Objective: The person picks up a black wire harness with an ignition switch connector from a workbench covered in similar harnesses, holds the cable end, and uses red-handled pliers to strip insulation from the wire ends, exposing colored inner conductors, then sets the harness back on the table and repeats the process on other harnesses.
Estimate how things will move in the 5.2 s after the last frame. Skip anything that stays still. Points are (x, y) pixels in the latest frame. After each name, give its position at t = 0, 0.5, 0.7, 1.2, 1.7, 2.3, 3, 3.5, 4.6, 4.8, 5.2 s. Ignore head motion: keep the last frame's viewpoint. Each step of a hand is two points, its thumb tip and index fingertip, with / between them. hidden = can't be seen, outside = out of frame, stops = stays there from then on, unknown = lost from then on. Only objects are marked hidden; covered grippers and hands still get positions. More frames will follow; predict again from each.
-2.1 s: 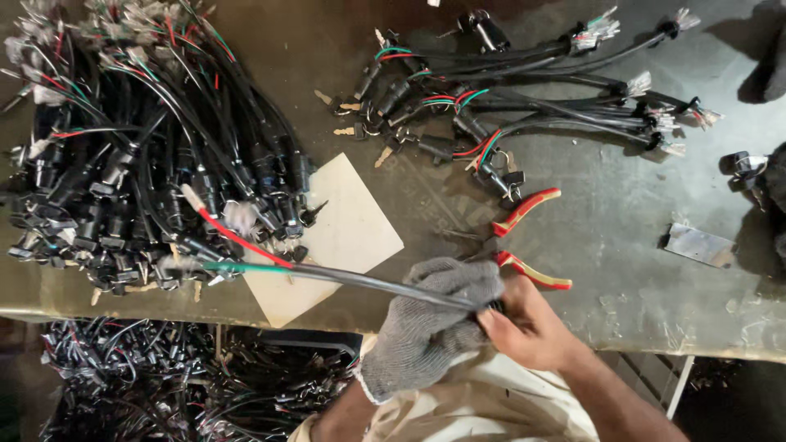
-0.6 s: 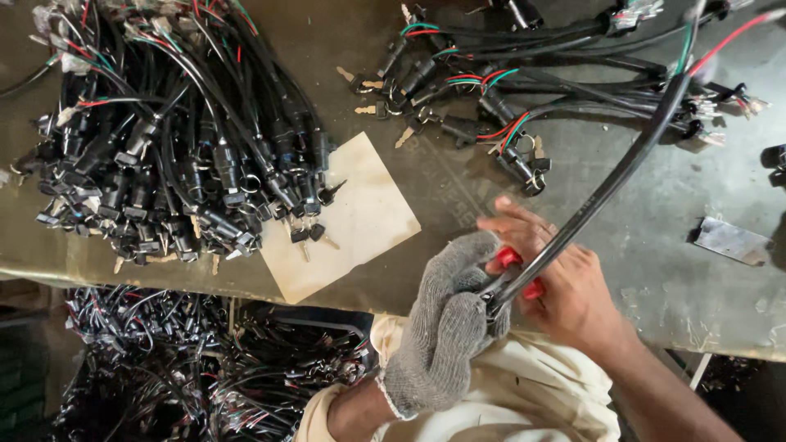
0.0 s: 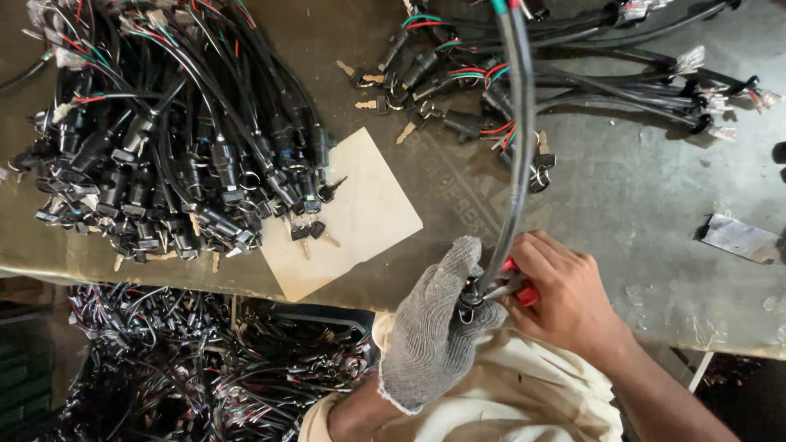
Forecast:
red-handled pliers: (513, 285) (525, 290) (530, 292) (528, 291) (530, 302) (528, 223) (538, 228) stops
black ignition switch wire harness: (522, 160) (567, 156) (578, 157) (589, 160) (609, 203) (231, 137) (249, 96) (271, 82) stops
black ignition switch wire harness: (567, 101) (567, 101) (567, 101) (567, 101) (567, 101) (567, 101) (604, 132) (516, 212) (602, 380) (652, 406) (634, 373)
left hand: (489, 314)/(464, 250) (507, 319)/(480, 253) (499, 318)/(481, 255) (489, 322)/(483, 262) (497, 340)/(506, 265) (259, 218)/(220, 178) (277, 155)/(272, 144) (493, 305)/(499, 305) (546, 337)/(541, 305) (602, 399)/(587, 346) (585, 399)/(574, 368)
right hand: (506, 298)/(515, 264) (512, 299)/(518, 261) (525, 298)/(533, 269) (522, 297)/(538, 279) (493, 288)/(511, 269) (517, 238)/(542, 183) (643, 119)/(631, 107) (541, 232)/(549, 197) (556, 361)/(574, 301) (683, 420)/(676, 324) (689, 388)/(671, 303)

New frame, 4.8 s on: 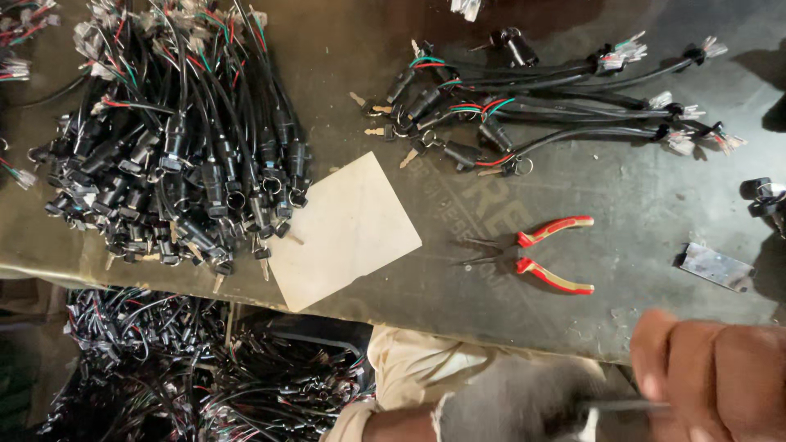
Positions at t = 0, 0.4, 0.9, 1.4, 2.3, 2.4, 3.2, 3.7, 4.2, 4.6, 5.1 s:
red-handled pliers: (526, 252) (526, 252) (526, 252) (526, 252) (526, 252) (526, 252) (526, 252) (630, 265) (529, 293) (512, 303) (519, 312)
black ignition switch wire harness: (620, 405) (606, 378) (406, 254) (389, 306) (431, 243) (420, 244) (432, 197) (558, 196) (559, 240) (518, 199) (528, 221)
left hand: (584, 414)/(571, 363) (569, 414)/(559, 385) (473, 292)/(475, 276) (493, 323)/(471, 294) (499, 318)/(515, 279) (493, 318)/(509, 283) (455, 284)/(462, 258) (502, 324)/(508, 301) (505, 332)/(480, 251) (488, 323)/(472, 263) (460, 328)/(464, 275)
right hand: (642, 410)/(635, 326) (650, 387)/(634, 311) (494, 313)/(495, 282) (514, 310)/(503, 281) (503, 323)/(494, 316) (500, 322)/(494, 315) (473, 335)/(504, 258) (565, 297)/(555, 279) (518, 303)/(521, 276) (505, 319)/(515, 286) (515, 323)/(528, 303)

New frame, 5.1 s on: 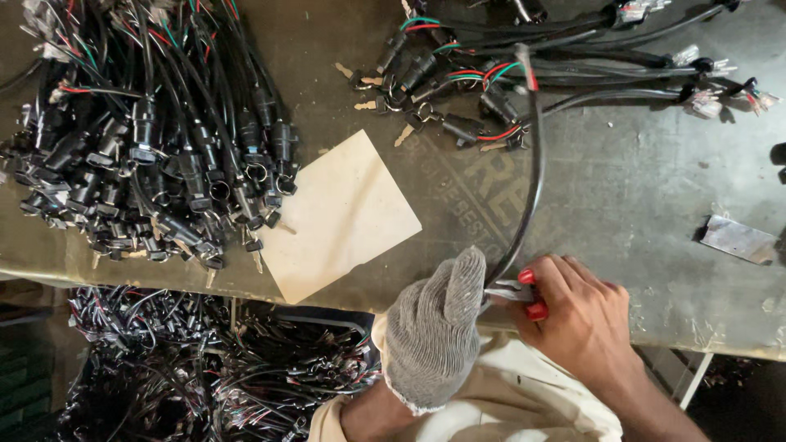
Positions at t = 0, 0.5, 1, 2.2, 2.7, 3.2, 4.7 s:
red-handled pliers: (526, 293) (523, 292) (514, 295) (560, 220) stops
black ignition switch wire harness: (534, 196) (561, 209) (534, 235) hidden hidden hidden hidden
black ignition switch wire harness: (565, 101) (565, 101) (565, 101) (524, 256) (468, 404) (425, 307) (438, 290)
left hand: (464, 310)/(466, 258) (498, 331)/(491, 252) (482, 311)/(467, 236) (491, 314)/(504, 308) (446, 305)/(463, 283) (436, 329)/(456, 300) (493, 300)/(496, 269)
right hand: (520, 301)/(533, 280) (497, 291)/(514, 273) (502, 298)/(506, 272) (536, 252)/(548, 198) (465, 413)/(451, 380) (460, 336)/(486, 306) (515, 301)/(511, 258)

